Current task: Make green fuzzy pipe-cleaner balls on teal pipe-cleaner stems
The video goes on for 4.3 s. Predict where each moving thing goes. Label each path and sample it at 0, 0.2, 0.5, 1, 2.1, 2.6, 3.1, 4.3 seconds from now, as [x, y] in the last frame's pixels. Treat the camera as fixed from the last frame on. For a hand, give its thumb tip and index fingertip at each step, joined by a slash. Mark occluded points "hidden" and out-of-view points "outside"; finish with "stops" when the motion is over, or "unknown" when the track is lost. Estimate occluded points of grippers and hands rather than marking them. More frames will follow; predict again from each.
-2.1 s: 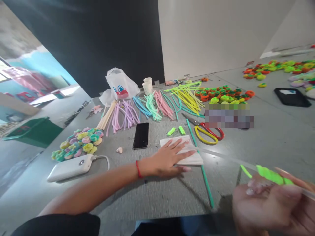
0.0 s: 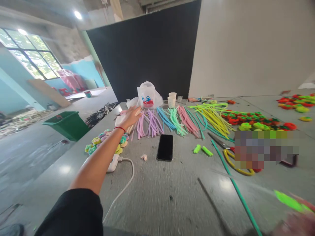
coiled neon green pipe cleaner: hidden [269, 168] [215, 144] [210, 152] [213, 150] [212, 151] [214, 151] [210, 150]
clear plastic rod: hidden [266, 168] [213, 145] [212, 153] [214, 151] [215, 150] [216, 150] [210, 150]
left hand: [143, 113]/[143, 107] [209, 130]/[216, 122] [215, 145]/[216, 143] [215, 159]/[208, 159] [217, 159]/[208, 158] [215, 155]/[207, 157] [216, 155]/[209, 161] [213, 155]/[205, 156]

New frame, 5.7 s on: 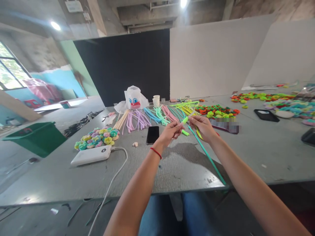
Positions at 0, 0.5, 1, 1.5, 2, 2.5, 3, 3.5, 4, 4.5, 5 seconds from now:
left hand: [184, 124]/[181, 130] [187, 127]/[180, 130] [187, 127]/[186, 133] [184, 125]/[182, 132] [185, 127]/[179, 131] [184, 125]/[182, 132] [187, 128]/[183, 133] [187, 128]/[181, 132] [185, 124]/[182, 131] [188, 129]/[181, 131] [188, 127]/[186, 134]

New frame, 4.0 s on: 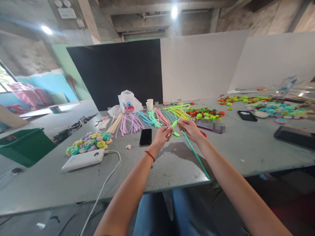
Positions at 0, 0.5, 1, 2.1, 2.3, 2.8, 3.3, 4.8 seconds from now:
clear plastic rod: [174, 125] [174, 128] [175, 128] [175, 128] [175, 128] [177, 128] [174, 133] [178, 131]
left hand: [174, 127]/[172, 133] [177, 131]/[171, 133] [176, 129]/[175, 135] [179, 131]/[177, 134] [179, 131]/[174, 135] [178, 131]/[177, 137] [180, 133]/[174, 135] [179, 132]/[179, 138]

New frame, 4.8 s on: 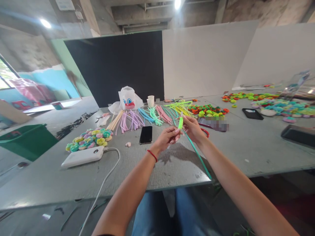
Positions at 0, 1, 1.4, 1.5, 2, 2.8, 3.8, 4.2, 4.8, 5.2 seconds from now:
coiled neon green pipe cleaner: [181, 123] [173, 126] [169, 126] [165, 124] [160, 122] [157, 116] [164, 121] stops
clear plastic rod: [180, 129] [178, 146] [171, 143] [168, 140] [165, 138] [158, 129] [166, 137] [166, 136] [165, 134] hidden
red and yellow handled scissors: [203, 132] [203, 132] [193, 132] [192, 131] [187, 119] [174, 127] stops
left hand: [180, 130]/[180, 136] [176, 128]/[173, 129] [171, 126]/[169, 126] [168, 126]/[166, 125] [164, 122]/[160, 123] [160, 119]/[158, 115] [167, 123]/[163, 117] stops
right hand: [183, 117]/[179, 120] [173, 120]/[172, 124] [189, 129]/[193, 124] [191, 134]/[195, 129] [178, 123]/[185, 127] [174, 127]/[180, 122] [176, 126]/[180, 122] [173, 125]/[180, 122] stops

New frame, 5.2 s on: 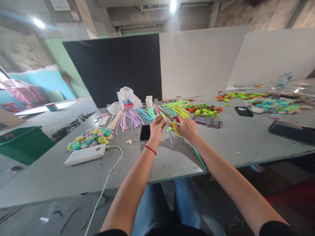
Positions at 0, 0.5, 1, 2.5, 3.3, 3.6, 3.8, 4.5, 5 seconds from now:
coiled neon green pipe cleaner: [163, 116] [162, 116] [157, 117] [164, 121] [165, 122] [156, 119] [153, 117] [147, 117] [150, 118]
red and yellow handled scissors: [174, 123] [176, 121] [176, 120] [175, 121] [177, 120] [179, 119] [178, 120] [171, 124] [169, 125]
left hand: [166, 119]/[163, 115] [166, 119]/[162, 116] [162, 116]/[157, 119] [170, 121]/[165, 130] [170, 123]/[167, 130] [162, 118]/[160, 125] [157, 115]/[155, 123] [149, 113]/[152, 120] [150, 117]/[156, 123]
right hand: [171, 123]/[177, 121] [174, 121]/[179, 116] [171, 122]/[175, 118] [170, 126]/[171, 124] [173, 125]/[172, 122] [176, 122]/[176, 118] [177, 124]/[177, 119] [173, 126]/[174, 121] [170, 128]/[172, 124]

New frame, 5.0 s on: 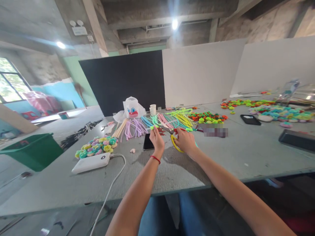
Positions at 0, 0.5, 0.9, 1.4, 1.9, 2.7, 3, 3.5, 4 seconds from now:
clear plastic rod: hidden hidden hidden hidden hidden hidden [158, 132] [160, 141] [161, 140]
red and yellow handled scissors: [173, 134] [172, 135] [171, 137] [170, 138] [169, 138] [174, 135] [184, 128] [184, 139] [186, 140]
right hand: [174, 137]/[176, 133] [173, 138]/[175, 135] [170, 138]/[174, 136] [169, 140]/[173, 137] [167, 140]/[172, 137] [170, 134]/[174, 137] [181, 127]/[186, 133] [183, 137]/[190, 136] [163, 142]/[167, 147]

